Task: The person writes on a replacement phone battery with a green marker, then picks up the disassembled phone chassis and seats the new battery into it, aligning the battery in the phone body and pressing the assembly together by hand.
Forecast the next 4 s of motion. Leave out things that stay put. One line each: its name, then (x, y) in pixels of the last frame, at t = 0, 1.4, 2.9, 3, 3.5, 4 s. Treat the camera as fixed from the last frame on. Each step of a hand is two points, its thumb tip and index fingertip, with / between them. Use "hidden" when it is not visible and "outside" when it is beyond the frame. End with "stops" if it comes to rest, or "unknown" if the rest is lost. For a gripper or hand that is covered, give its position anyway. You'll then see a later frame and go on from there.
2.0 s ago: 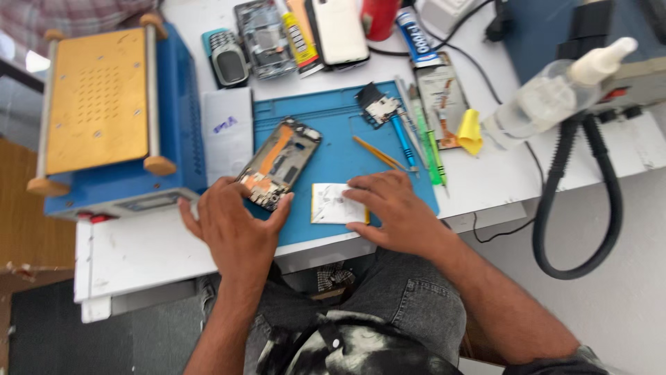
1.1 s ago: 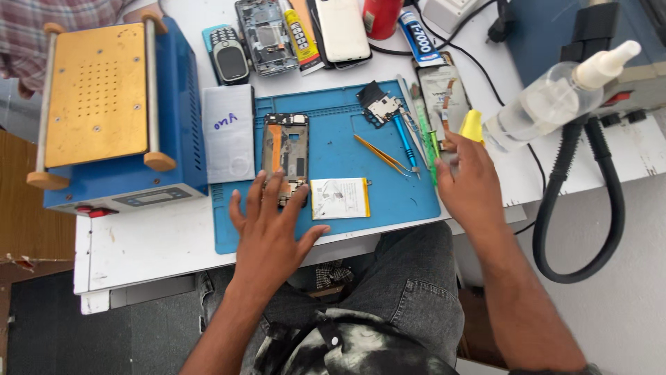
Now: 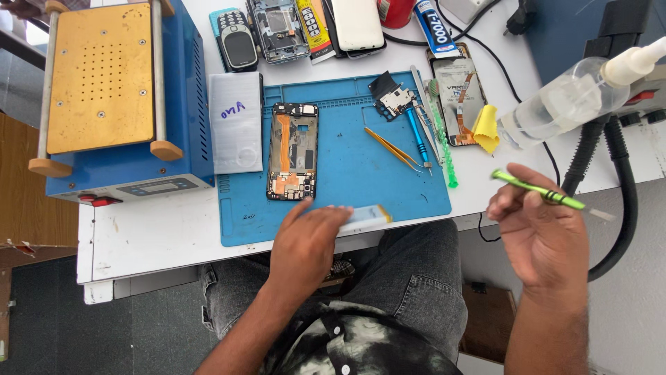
white phone battery: (361, 218) (356, 178) (349, 181) stops
green pen-like screwdriver: (545, 193) (352, 143) (337, 153) (337, 154) (333, 157) (331, 166)
left hand: (337, 224)/(346, 206) (358, 234)/(340, 199) (352, 234)/(333, 200) (352, 235)/(333, 202) (353, 236)/(331, 207) (351, 236)/(331, 207)
right hand: (529, 201)/(514, 177) (354, 154)/(360, 146) (341, 165)/(348, 164) (342, 167)/(348, 167) (341, 168)/(344, 166) (337, 175)/(339, 173)

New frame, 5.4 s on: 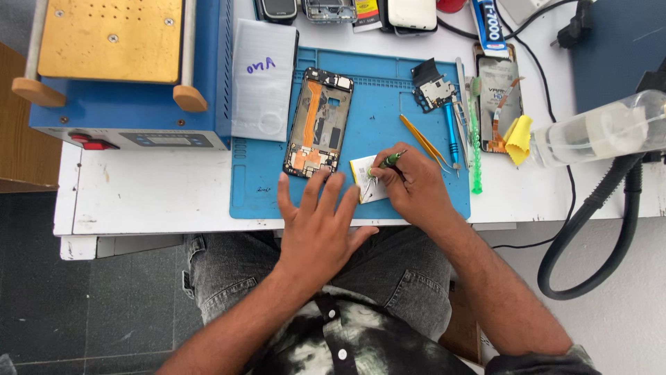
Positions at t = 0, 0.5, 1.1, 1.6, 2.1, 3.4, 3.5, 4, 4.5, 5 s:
green pen-like screwdriver: (389, 161) (384, 179) (379, 192) (377, 191) (392, 186) (430, 152) (429, 154) (387, 145) (390, 153) (393, 152)
left hand: (371, 233)/(357, 188) (371, 236)/(360, 174) (371, 235)/(359, 174) (370, 234)/(357, 175) (371, 235)/(359, 175) (374, 209)/(361, 205) (379, 219)/(356, 208) (380, 226)/(372, 189) (379, 222)/(374, 188) (361, 211)/(372, 188)
right hand: (376, 166)/(378, 168) (372, 188)/(374, 182) (368, 197)/(370, 192) (370, 193)/(369, 188) (383, 186)/(384, 183) (411, 163)/(412, 157) (410, 162)/(412, 157) (377, 155)/(384, 153) (379, 164)/(385, 164) (377, 163)/(382, 162)

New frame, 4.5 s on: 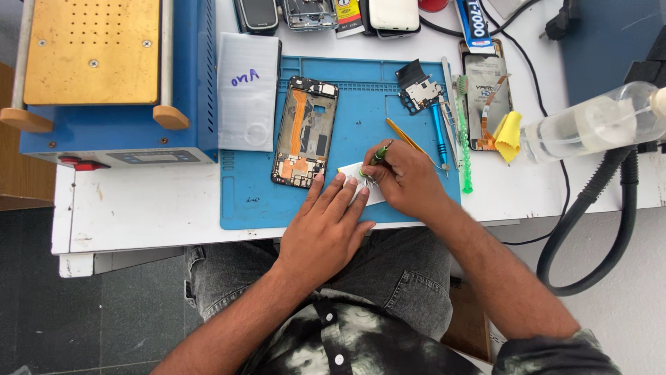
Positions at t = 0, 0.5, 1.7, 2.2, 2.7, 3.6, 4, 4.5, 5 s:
green pen-like screwdriver: (379, 155) (381, 154) (392, 162) (390, 164) (392, 168) (383, 168) (380, 163) (382, 172) (388, 171)
left hand: (370, 225)/(363, 191) (352, 214)/(361, 191) (360, 211)/(354, 201) (359, 210)/(352, 205) (359, 209)/(348, 207) stops
right hand: (368, 167)/(374, 166) (366, 166)/(372, 164) (379, 174)/(379, 169) (382, 172)/(382, 167) (381, 177)/(383, 170) (372, 178)/(378, 176) (369, 174)/(375, 173) (375, 180)/(378, 177) (378, 180)/(380, 176)

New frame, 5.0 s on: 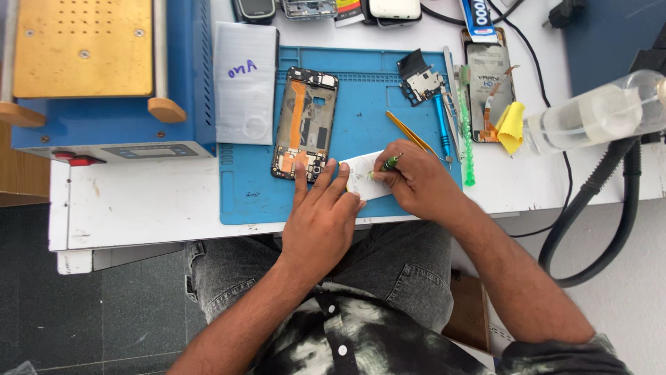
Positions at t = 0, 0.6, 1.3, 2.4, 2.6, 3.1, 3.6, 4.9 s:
green pen-like screwdriver: (389, 164) (391, 182) (404, 176) (394, 161) (395, 156) (388, 157) (389, 154) (400, 168)
right hand: (378, 172)/(381, 169) (380, 187)/(383, 179) (393, 183)/(396, 177) (387, 163)/(391, 162) (384, 163)/(388, 160) (376, 163)/(383, 166) (376, 162)/(381, 162) (386, 174)/(390, 171)

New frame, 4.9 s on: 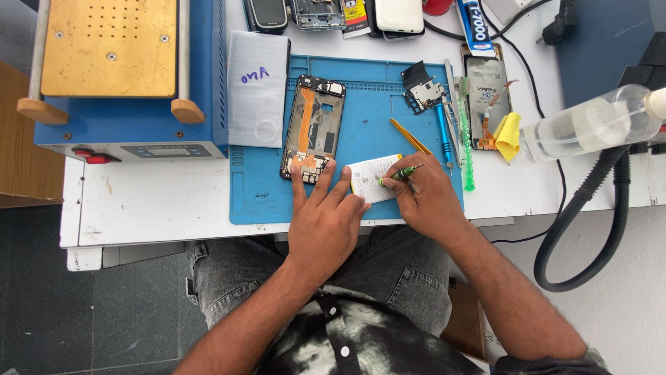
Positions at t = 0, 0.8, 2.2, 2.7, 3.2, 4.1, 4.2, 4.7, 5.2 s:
green pen-like screwdriver: (403, 173) (391, 189) (400, 172) (406, 188) (392, 201) (401, 194) (425, 187) (452, 222) (399, 228)
left hand: (365, 205)/(353, 206) (364, 206)/(351, 194) (365, 206)/(360, 184) (365, 206)/(360, 187) stops
right hand: (390, 179)/(393, 176) (379, 195)/(385, 194) (394, 184)/(398, 180) (392, 187)/(384, 175) (398, 186)/(393, 176) (399, 184)/(398, 174) (407, 184)/(407, 182) (413, 226)/(410, 219) (384, 226)/(383, 185)

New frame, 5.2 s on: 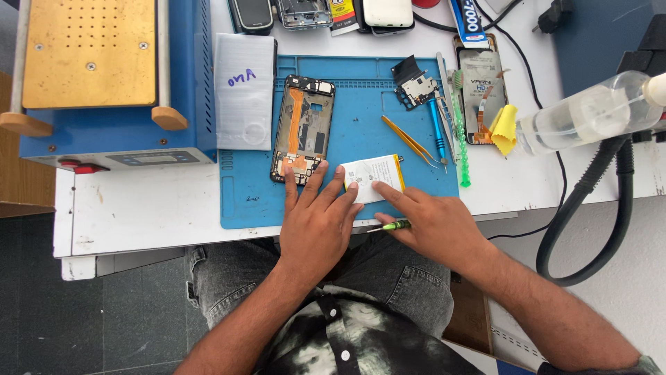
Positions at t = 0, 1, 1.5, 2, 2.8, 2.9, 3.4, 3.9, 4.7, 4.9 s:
green pen-like screwdriver: (394, 225) (385, 223) (386, 229) (383, 227) (383, 229) (386, 231) (381, 226) (378, 224) (395, 222) (394, 221)
left hand: (358, 206)/(353, 187) (358, 207)/(353, 189) (357, 207)/(352, 189) (358, 206)/(352, 188) (356, 206)/(351, 189) (356, 207)/(351, 189) (356, 207)/(351, 190) (356, 208)/(351, 189) (352, 201)/(348, 191) (365, 182)/(366, 174)
right hand: (380, 224)/(377, 182) (371, 238)/(371, 172) (381, 240)/(371, 177) (376, 240)/(375, 181) (371, 236)/(374, 181) (370, 235)/(376, 183) (372, 237)/(369, 175) (369, 236)/(366, 170) (381, 214)/(386, 188) (378, 213)/(384, 189)

